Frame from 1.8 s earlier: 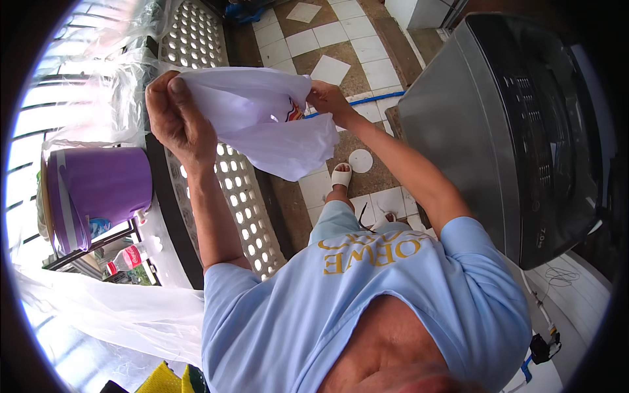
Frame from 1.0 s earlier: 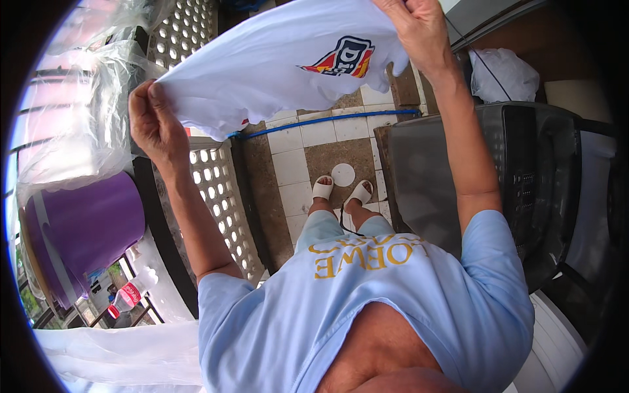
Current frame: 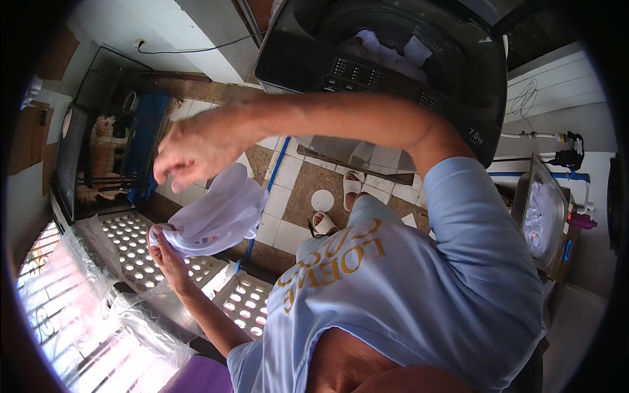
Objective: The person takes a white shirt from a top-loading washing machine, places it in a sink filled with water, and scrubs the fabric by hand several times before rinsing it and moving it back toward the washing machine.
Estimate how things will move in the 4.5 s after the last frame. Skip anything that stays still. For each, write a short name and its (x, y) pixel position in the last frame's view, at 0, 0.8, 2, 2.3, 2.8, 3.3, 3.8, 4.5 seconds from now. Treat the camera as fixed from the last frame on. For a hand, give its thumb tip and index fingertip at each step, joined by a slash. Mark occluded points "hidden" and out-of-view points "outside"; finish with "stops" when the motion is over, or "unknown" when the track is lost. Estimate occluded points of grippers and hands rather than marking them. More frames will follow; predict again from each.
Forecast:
white T-shirt with colorful logo: (216, 214) (216, 219) (200, 163) (200, 168) (201, 171) (209, 180) (201, 185) (202, 184)
white T-shirt with colorful logo: hidden (363, 53) (404, 17) (405, 12) (405, 60) (405, 60) hidden hidden
left hand: (154, 232)/(166, 228) (114, 265)/(134, 267) (83, 177)/(99, 175) (86, 178)/(102, 179) (92, 181)/(112, 188) (96, 175)/(117, 195) (97, 194)/(115, 207) (96, 188)/(114, 200)
right hand: (176, 190)/(168, 180) (344, 75)/(340, 64) outside outside (367, 73)/(355, 66) (341, 78)/(338, 65) (385, 71)/(385, 77) (359, 64)/(359, 59)

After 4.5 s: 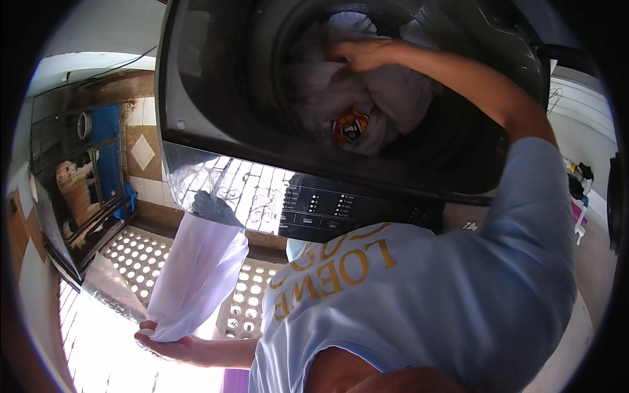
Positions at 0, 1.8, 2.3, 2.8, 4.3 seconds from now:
white T-shirt with colorful logo: (200, 275) (179, 261) (229, 206) (392, 70) hidden
white T-shirt with colorful logo: (329, 74) (395, 83) (480, 117) (472, 109) (433, 44)
left hand: (133, 336)/(149, 332) (118, 335)/(124, 322) unknown
right hand: (335, 78)/(334, 64) (445, 62)/(433, 62) (562, 113)/(550, 98) (539, 107)/(526, 88) (552, 100)/(550, 79)

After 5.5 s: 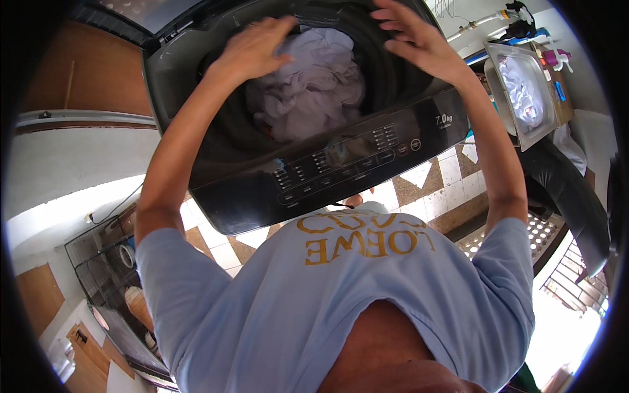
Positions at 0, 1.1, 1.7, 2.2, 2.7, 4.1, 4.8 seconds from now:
white T-shirt with colorful logo: (313, 81) (286, 93) (294, 94) (294, 79) (294, 79) hidden hidden
left hand: (289, 55)/(293, 18) (316, 86)/(322, 68) (339, 58)/(335, 35) (321, 125)/(340, 123) (324, 121)/(339, 114) (506, 95)/(504, 90) (519, 81)/(517, 81)
right hand: (383, 39)/(374, 24) (428, 237)/(426, 235) (422, 240)/(421, 238) (422, 228)/(420, 227) (427, 227)/(425, 225) (548, 131)/(546, 128) (528, 76)/(528, 80)

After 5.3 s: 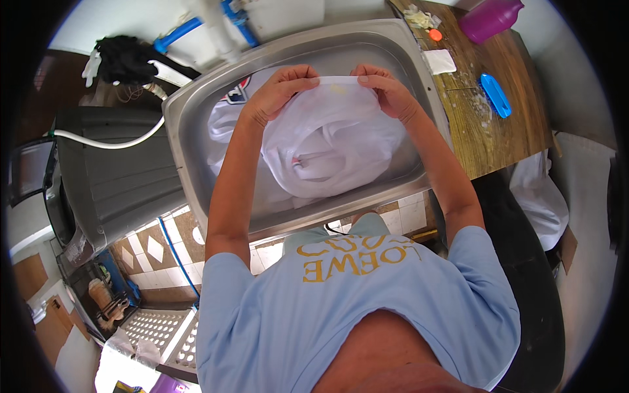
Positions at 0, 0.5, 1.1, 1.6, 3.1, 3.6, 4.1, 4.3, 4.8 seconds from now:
wet white T-shirt with red and yellow logo: (329, 142) (362, 128) (362, 127) (362, 127) (345, 141) (345, 144) (353, 129) (347, 131) (353, 130)
small yellow sticker: (336, 88) (336, 88) (331, 83) (393, 13) hidden hidden hidden hidden hidden
left hand: (318, 82)/(320, 86) (358, 68)/(358, 61) (357, 72)/(358, 67) (421, 14)/(419, 7) (355, 61)/(348, 62) (355, 62)/(354, 62) (305, 50)/(305, 75) (326, 65)/(315, 78) (335, 46)/(344, 57)
right hand: (361, 79)/(363, 86) (380, 65)/(384, 71) (373, 62)/(377, 67) (374, 66)/(371, 68) (351, 62)/(341, 69) (349, 59)/(344, 74) (377, 48)/(380, 66) (357, 64)/(362, 69) (349, 61)/(339, 61)

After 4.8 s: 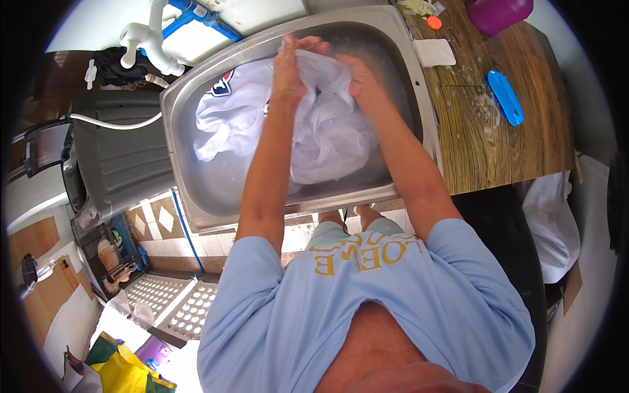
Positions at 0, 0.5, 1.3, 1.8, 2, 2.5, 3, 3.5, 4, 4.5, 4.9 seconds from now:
wet white T-shirt with red and yellow logo: (326, 126) (327, 133) (318, 130) (319, 130) (317, 123) (315, 121) (307, 131) (309, 134) (310, 135) (322, 130) (338, 103)
left hand: (304, 38)/(317, 48) (349, 43)/(342, 55) (386, 71)/(376, 77) (292, 43)/(291, 54) (277, 50)/(286, 63) (264, 62)/(271, 63) (261, 77)/(255, 77) (281, 86)/(278, 77) (272, 86)/(276, 73) (350, 48)/(350, 39) (411, 59)/(413, 46)
right hand: (335, 52)/(326, 52) (340, 47)/(328, 54) (345, 55)/(329, 59) (333, 36)/(334, 59) (356, 22)/(356, 48) (333, 45)/(347, 44) (307, 53)/(318, 51) (300, 55)/(312, 55) (298, 60)/(308, 59) (353, 58)/(330, 58) (382, 51)/(356, 42)

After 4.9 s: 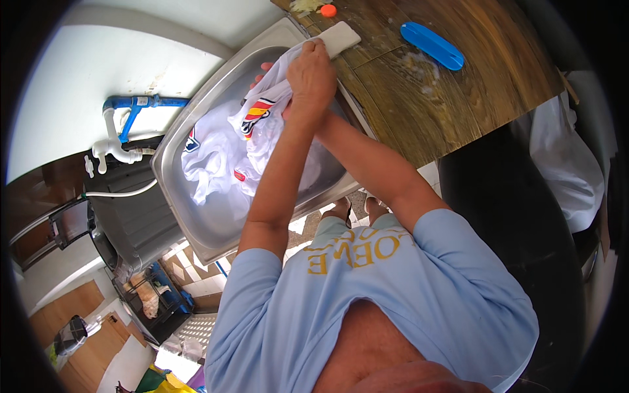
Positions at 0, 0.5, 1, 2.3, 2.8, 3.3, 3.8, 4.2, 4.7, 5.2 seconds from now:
wet white T-shirt with red and yellow logo: (270, 128) (285, 144) (261, 144) (276, 144) (281, 151) (282, 148) (278, 149) (279, 145) (282, 155) (278, 149)
left hand: (322, 58)/(319, 44) (305, 60)/(307, 56) (219, 101)/(224, 95) (266, 75)/(265, 79) (269, 78)/(267, 82) (241, 83)/(248, 95) (275, 78)/(273, 80) (277, 78)/(275, 79) (243, 84)/(245, 91) (217, 106)/(236, 113)
right hand: (289, 65)/(265, 69) (292, 52)/(271, 57) (250, 70)/(257, 73) (269, 67)/(261, 81) (273, 69)/(262, 86) (266, 67)/(270, 86) (271, 66)/(264, 85) (272, 69)/(269, 87) (261, 71)/(268, 92) (262, 63)/(271, 87)

